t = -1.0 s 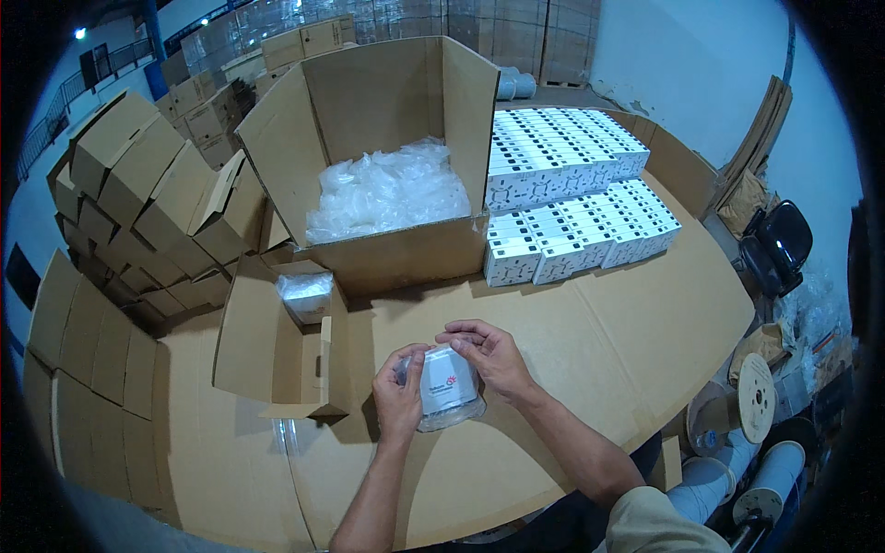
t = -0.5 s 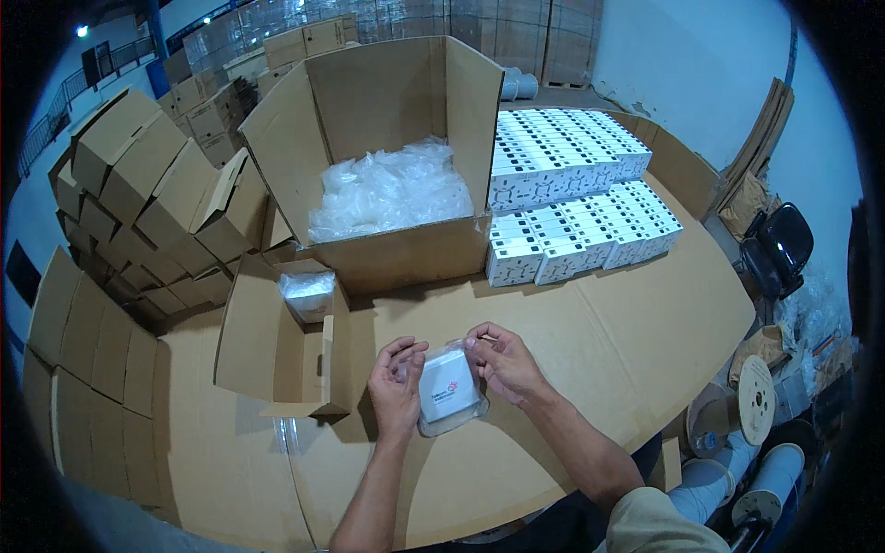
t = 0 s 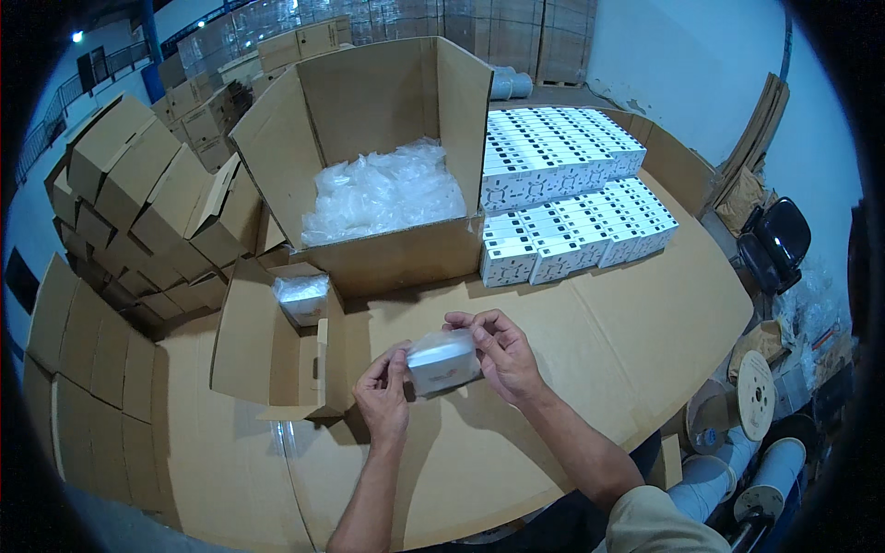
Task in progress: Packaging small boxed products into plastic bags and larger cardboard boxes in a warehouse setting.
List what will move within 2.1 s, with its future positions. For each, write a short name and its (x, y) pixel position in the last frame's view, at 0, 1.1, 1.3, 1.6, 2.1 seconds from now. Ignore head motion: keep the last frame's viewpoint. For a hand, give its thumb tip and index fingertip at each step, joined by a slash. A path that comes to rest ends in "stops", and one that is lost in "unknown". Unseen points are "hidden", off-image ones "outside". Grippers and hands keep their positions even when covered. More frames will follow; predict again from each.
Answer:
left hand: (400, 352)/(408, 353) (420, 358)/(417, 350) (413, 356)/(407, 361) stops
right hand: (476, 330)/(472, 329) (454, 357)/(445, 345) (455, 351)/(452, 351) (455, 345)/(463, 339) (455, 366)/(445, 350)

